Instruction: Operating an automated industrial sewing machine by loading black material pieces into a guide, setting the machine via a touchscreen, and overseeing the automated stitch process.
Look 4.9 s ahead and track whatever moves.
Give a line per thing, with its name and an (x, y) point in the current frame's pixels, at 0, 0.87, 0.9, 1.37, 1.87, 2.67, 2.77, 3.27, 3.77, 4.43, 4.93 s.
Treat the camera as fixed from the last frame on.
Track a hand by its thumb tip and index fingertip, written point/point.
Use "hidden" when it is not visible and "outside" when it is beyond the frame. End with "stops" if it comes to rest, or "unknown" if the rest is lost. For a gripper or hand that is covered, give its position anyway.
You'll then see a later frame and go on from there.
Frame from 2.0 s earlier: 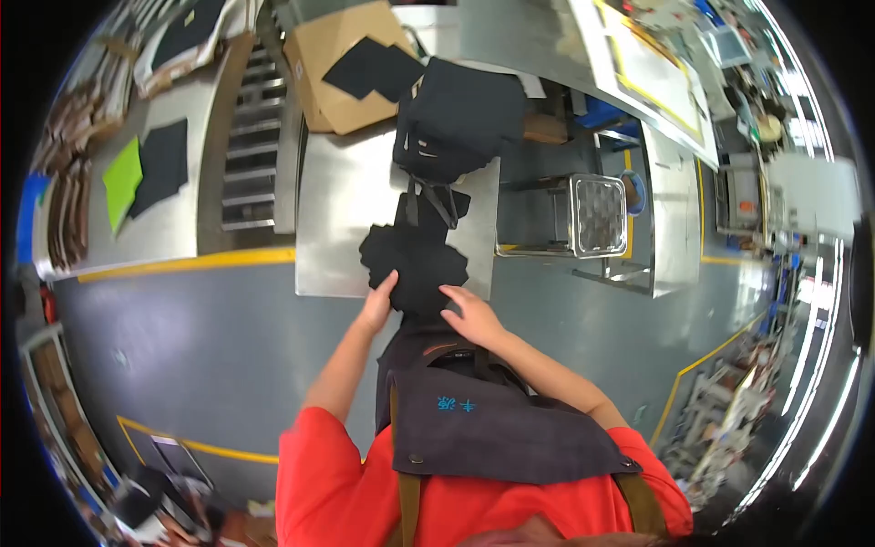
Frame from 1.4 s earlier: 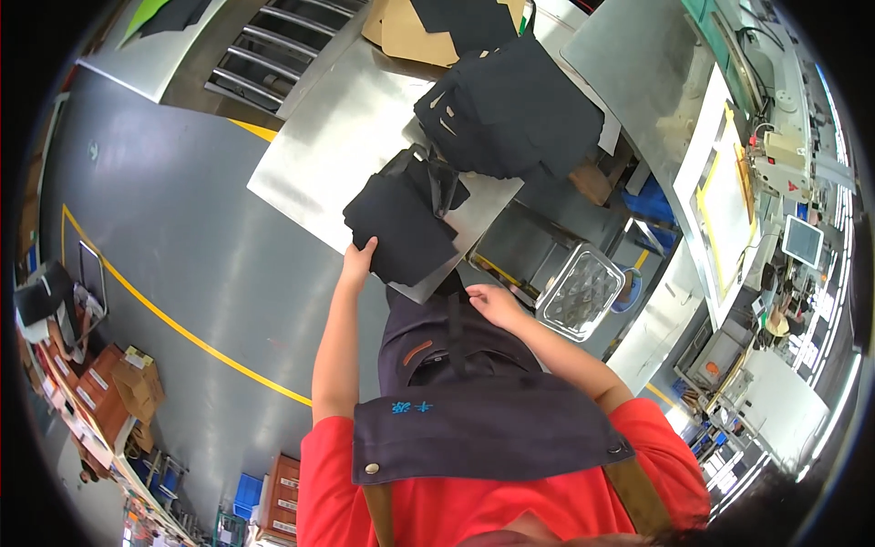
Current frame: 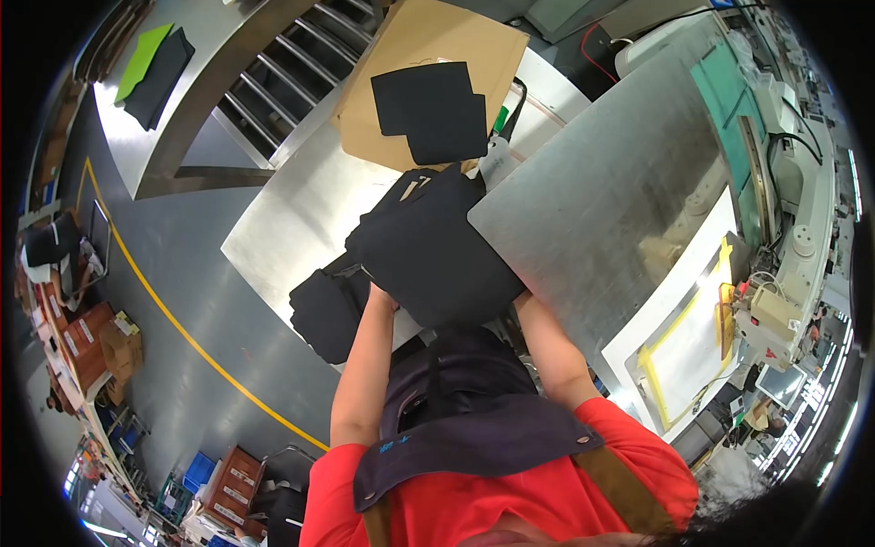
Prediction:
large stack of black fabric pieces: (437, 249) (492, 318) (492, 318) (492, 318) (492, 318) (492, 318) (492, 318) (492, 318) hidden hidden hidden
metal stool: hidden (530, 403) (532, 404) (526, 445) hidden hidden hidden hidden hidden hidden hidden
left hand: (365, 242)/(386, 239) (344, 320)/(350, 307) (358, 322)/(364, 308) (575, 397)/(597, 389) (577, 371)/(599, 367) (603, 377)/(627, 374) (609, 376)/(631, 372) (614, 375)/(634, 372) (604, 375)/(624, 370) (598, 360)/(617, 361) (593, 359)/(612, 359)
right hand: (499, 243)/(494, 243) (517, 347)/(529, 343) (515, 348)/(529, 343) (505, 364)/(510, 359) (506, 356)/(498, 348) (551, 366)/(546, 365) (546, 378)/(542, 377) (623, 441)/(614, 437) (716, 388)/(712, 383) (761, 370)/(762, 375) (762, 367)/(762, 371)

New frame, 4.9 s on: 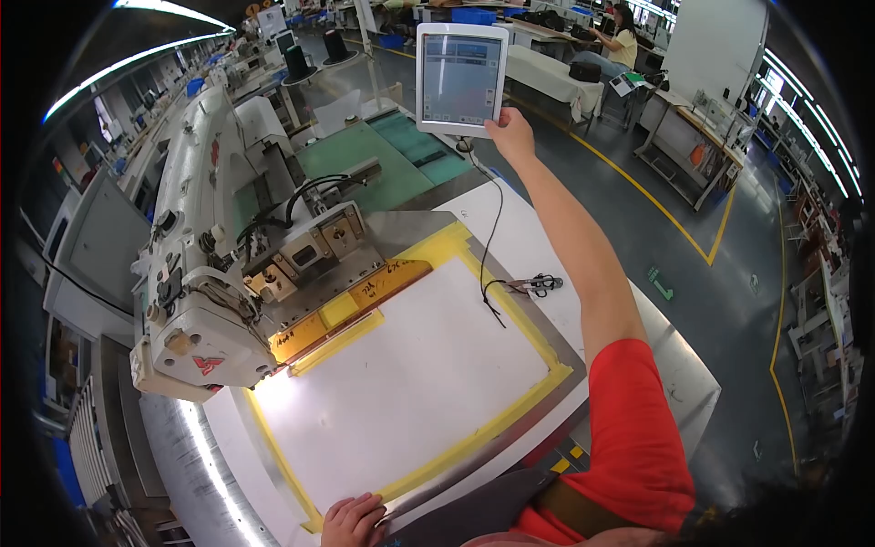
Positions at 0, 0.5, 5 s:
right hand: (482, 121)/(496, 113) (473, 87)/(468, 77) (499, 200)/(493, 189)

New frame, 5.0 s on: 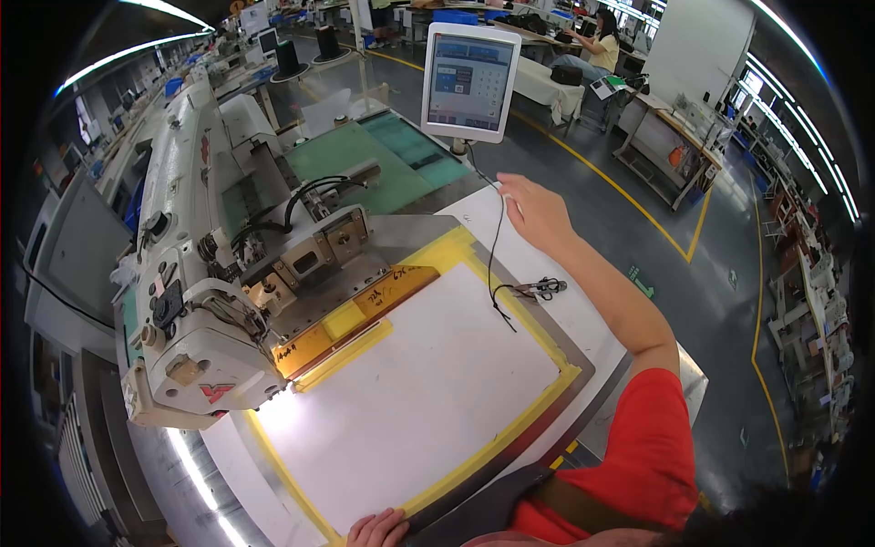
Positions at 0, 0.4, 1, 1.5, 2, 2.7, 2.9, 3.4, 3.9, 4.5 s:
small dark scissors: (545, 289) (553, 291) (554, 318) hidden hidden hidden hidden hidden hidden hidden
left hand: (405, 538)/(405, 519) (410, 529)/(410, 514) outside outside outside (454, 535)/(435, 545) (456, 535)/(438, 544) (459, 537)/(444, 544) outside outside
right hand: (513, 204)/(507, 193) (562, 298)/(561, 285) (475, 344)/(465, 332) (329, 506)/(308, 508) (351, 509)/(316, 511) (352, 510)/(318, 518) (347, 511)/(316, 513) (347, 512)/(317, 519) (359, 522)/(327, 532) (357, 530)/(326, 538)

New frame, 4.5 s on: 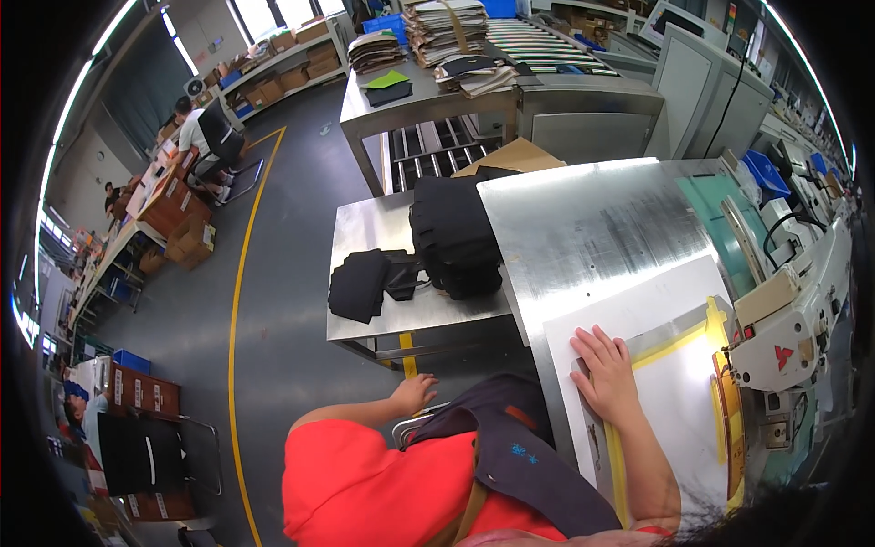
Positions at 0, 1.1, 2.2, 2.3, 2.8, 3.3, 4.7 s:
left hand: (436, 392)/(437, 379) (419, 433)/(412, 443) (416, 423)/(420, 427) (416, 423)/(421, 427) (422, 407)/(421, 424) (433, 404)/(427, 421) (515, 522)/(532, 528)

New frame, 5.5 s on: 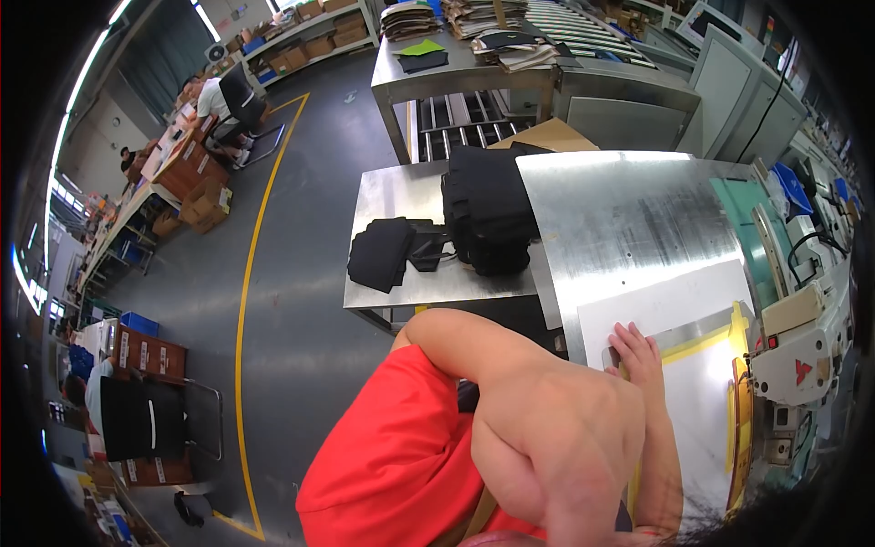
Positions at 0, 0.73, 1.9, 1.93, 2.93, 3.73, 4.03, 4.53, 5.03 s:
black fabric piece with a slit: hidden hidden hidden hidden hidden (498, 184) (487, 188) (485, 182) (605, 173)
left hand: (545, 521)/(554, 536) (560, 373)/(575, 375) (617, 340)/(621, 335) (625, 337)/(627, 332) (639, 326)/(637, 317) (492, 171)/(487, 159) (492, 191)/(477, 162) (475, 159)/(473, 155) (559, 169)/(572, 157)

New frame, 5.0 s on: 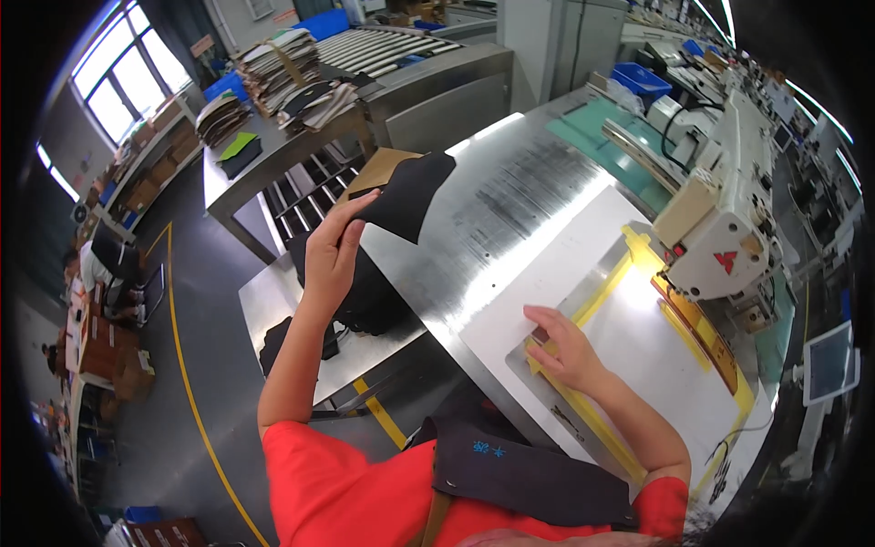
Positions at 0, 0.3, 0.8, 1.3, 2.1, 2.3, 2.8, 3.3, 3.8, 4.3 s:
black fabric piece with a slit: (407, 196) (569, 337) (557, 370) (567, 345) (578, 283) (585, 278) (650, 318) (665, 321) stops
left hand: (361, 223)/(369, 202) (530, 327)/(560, 313) (567, 345)/(587, 312) (584, 300)/(581, 294) (594, 240)/(588, 226) (602, 232)/(595, 218) (630, 362)/(656, 336) (636, 364)/(667, 327) (638, 360)/(663, 324) (632, 357)/(661, 322)
right hand: (532, 350)/(532, 312) (598, 344)/(605, 312) (580, 407)/(576, 389) (625, 361)/(620, 339) (613, 331)/(609, 316) (628, 324)/(625, 308) (677, 361)/(681, 344) (652, 366)/(682, 339) (654, 368)/(684, 343) (650, 373)/(679, 349)

